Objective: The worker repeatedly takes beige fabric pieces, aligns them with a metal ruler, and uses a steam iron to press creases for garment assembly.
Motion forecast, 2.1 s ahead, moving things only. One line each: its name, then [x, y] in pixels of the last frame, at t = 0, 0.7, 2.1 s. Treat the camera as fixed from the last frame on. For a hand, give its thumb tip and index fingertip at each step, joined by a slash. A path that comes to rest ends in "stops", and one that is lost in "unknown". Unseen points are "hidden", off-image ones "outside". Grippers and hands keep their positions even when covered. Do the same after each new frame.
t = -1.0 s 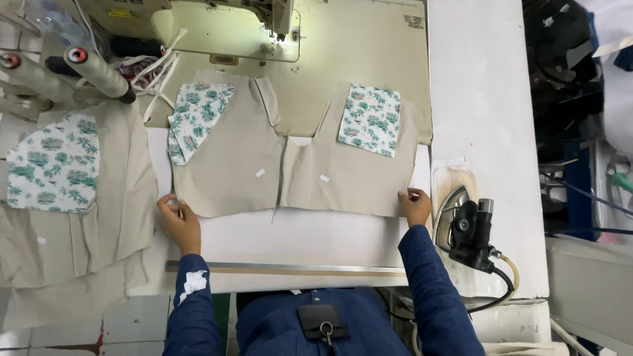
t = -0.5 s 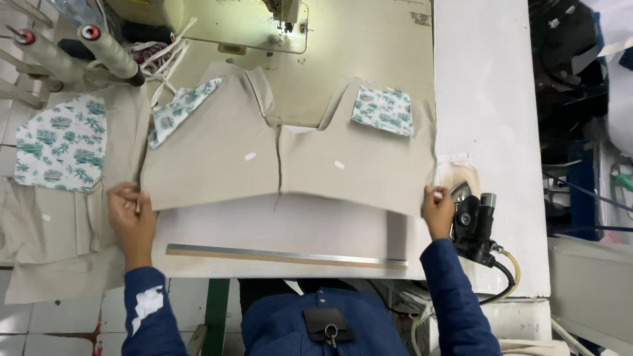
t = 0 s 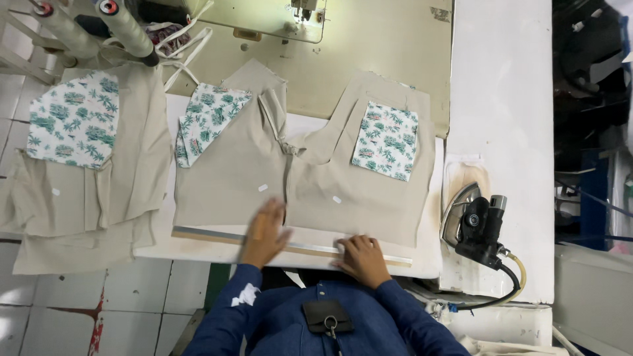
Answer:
long metal ruler with tan strip: [293, 247] [308, 218] [318, 214]
left hand: [285, 233]/[279, 211] [296, 221]/[283, 213] [391, 245]/[397, 247]
right hand: [341, 265]/[343, 247] [369, 238]/[366, 229] [452, 233]/[456, 221]

